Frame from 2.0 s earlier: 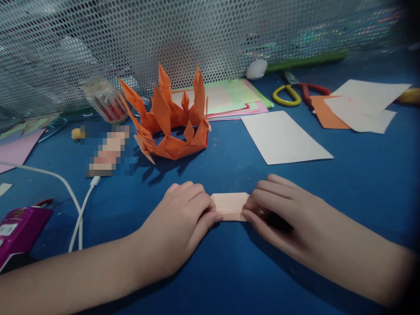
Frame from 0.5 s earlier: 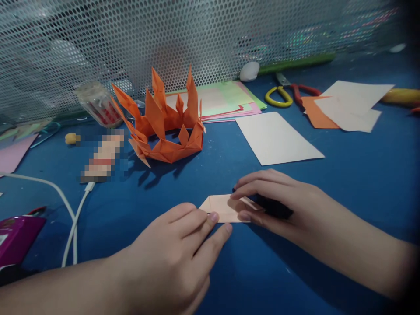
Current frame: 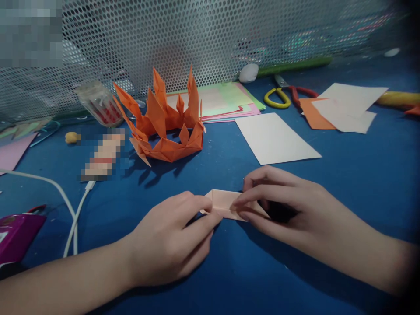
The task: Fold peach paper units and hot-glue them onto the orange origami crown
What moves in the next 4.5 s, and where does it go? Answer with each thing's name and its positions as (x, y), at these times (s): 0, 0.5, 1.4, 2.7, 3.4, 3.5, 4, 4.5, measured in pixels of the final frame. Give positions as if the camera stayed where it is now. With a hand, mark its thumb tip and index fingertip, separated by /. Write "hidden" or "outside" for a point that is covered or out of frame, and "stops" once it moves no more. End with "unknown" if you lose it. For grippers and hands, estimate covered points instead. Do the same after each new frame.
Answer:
folded peach origami paper unit: (226, 205) (225, 200) (238, 223) (228, 220) (223, 217) (223, 217) (228, 216) (230, 215)
left hand: (207, 222)/(222, 216) (217, 237)/(229, 214) (217, 242)/(234, 225) (222, 236)/(221, 229) (211, 216)/(203, 230) (210, 216)/(204, 229) (216, 218)/(229, 219) (219, 238)/(230, 224)
right hand: (242, 207)/(235, 213) (251, 193)/(232, 195) (258, 220)/(245, 233) (243, 225)/(244, 234) (239, 212)/(236, 226) (240, 212)/(237, 228) (241, 210)/(237, 226) (246, 205)/(232, 221)

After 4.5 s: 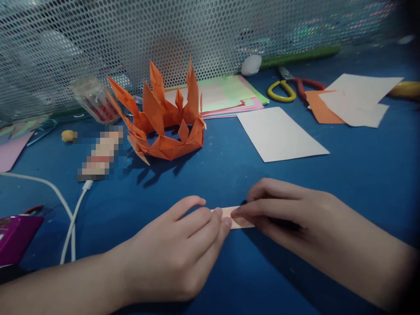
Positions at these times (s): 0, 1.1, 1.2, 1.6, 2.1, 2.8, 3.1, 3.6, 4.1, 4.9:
folded peach origami paper unit: (233, 218) (226, 214) (227, 219) (259, 204) (281, 194) (276, 181) (273, 179) (280, 186) (275, 192) (265, 189)
left hand: (222, 245)/(232, 227) (217, 204)/(195, 173) (232, 194)/(210, 165) (306, 181)/(259, 161) (269, 186)/(265, 173) (263, 182)/(285, 178) (264, 179)/(280, 174) (269, 182)/(299, 180) (272, 186)/(295, 188) (275, 177)/(279, 179)
right hand: (249, 207)/(235, 224) (240, 210)/(235, 229) (236, 227)/(232, 225) (277, 190)/(265, 161) (288, 179)/(301, 175) (288, 172)/(275, 178) (288, 169)/(273, 178) (310, 170)/(289, 189) (289, 177)/(288, 197) (288, 181)/(268, 191)

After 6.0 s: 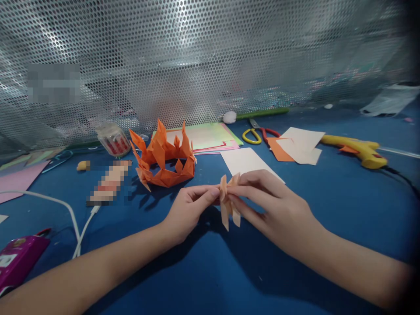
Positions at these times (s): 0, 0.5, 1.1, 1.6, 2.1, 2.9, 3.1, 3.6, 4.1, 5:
folded peach origami paper unit: (228, 199) (233, 203) (220, 199) (218, 199) (225, 214) (220, 213) (224, 209) (229, 206) stops
left hand: (229, 188)/(234, 195) (234, 196)/(232, 198) (229, 192)/(223, 192) (225, 191)/(224, 191) (234, 216)/(235, 203) (231, 211)/(228, 194) (228, 210)/(226, 192) (227, 208)/(226, 195) (237, 220)/(237, 205) (234, 215)/(235, 199)
right hand: (236, 194)/(225, 197) (238, 193)/(233, 200) (235, 203)/(220, 208) (226, 203)/(224, 188) (226, 225)/(235, 218) (232, 208)/(223, 215) (232, 208)/(225, 214) (224, 214)/(226, 217) (219, 217)/(232, 200) (221, 215)/(233, 196)

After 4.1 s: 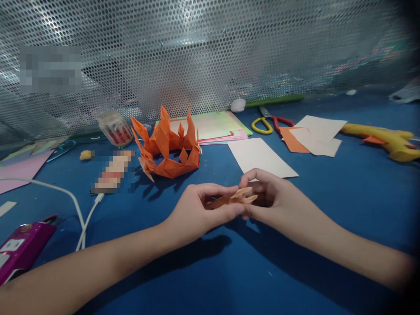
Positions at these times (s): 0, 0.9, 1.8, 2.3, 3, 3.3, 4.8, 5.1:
folded peach origami paper unit: (236, 199) (236, 197) (233, 202) (231, 201) (226, 202) (227, 192) (235, 202) (232, 196)
left hand: (249, 213)/(247, 197) (245, 208)/(245, 191) (247, 214)/(246, 197) (239, 213)/(238, 192) (236, 215)/(234, 189) (243, 213)/(222, 172) (263, 217)/(228, 211) (246, 196)/(228, 194)
right hand: (228, 210)/(242, 192) (230, 207)/(242, 188) (236, 206)/(235, 207) (233, 207)/(230, 208) (229, 204)/(229, 197) (232, 200)/(227, 196) (228, 211)/(242, 216) (230, 200)/(232, 189)

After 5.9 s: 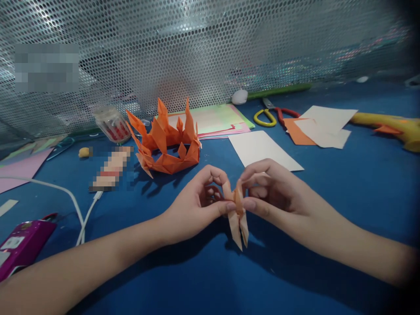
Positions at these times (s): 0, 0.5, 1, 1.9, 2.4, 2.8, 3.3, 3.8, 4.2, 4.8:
folded peach origami paper unit: (237, 213) (241, 211) (244, 211) (248, 202) (243, 200) (245, 204) (252, 200) (245, 197) (237, 195) (244, 196)
left hand: (251, 206)/(226, 192) (241, 208)/(235, 214) unknown
right hand: (236, 200)/(238, 186) (237, 195)/(240, 182) (245, 213)/(243, 196) (254, 192)/(245, 198) (249, 193)/(245, 200) (252, 197)/(246, 204) (261, 197)/(254, 203) (255, 191)/(248, 199) (248, 186)/(244, 190) (255, 184)/(253, 194)

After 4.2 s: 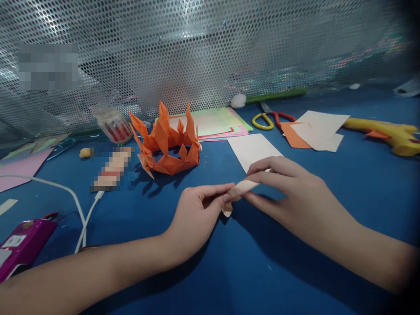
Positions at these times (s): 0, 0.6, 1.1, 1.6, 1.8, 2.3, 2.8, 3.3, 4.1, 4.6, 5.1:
folded peach origami paper unit: (236, 194) (242, 195) (237, 197) (228, 192) (222, 188) (233, 199) (233, 201) (227, 206) (232, 221) (231, 229) (243, 221)
left hand: (231, 194)/(240, 186) (236, 195)/(250, 190) (237, 192)/(243, 188) (235, 177)/(226, 193) (229, 175)/(221, 192) (247, 198)/(238, 188) (246, 195)/(238, 185) (237, 206)/(238, 189) (238, 214)/(239, 186) (237, 215)/(241, 185) (249, 207)/(237, 171)
right hand: (247, 185)/(243, 190) (253, 183)/(251, 193) (246, 190)/(239, 198) (246, 200)/(224, 191) (243, 190)/(247, 189) (230, 200)/(241, 216) (237, 199)/(244, 213) (236, 204)/(241, 220) (234, 209)/(245, 225) (230, 216)/(246, 231) (242, 206)/(258, 224)

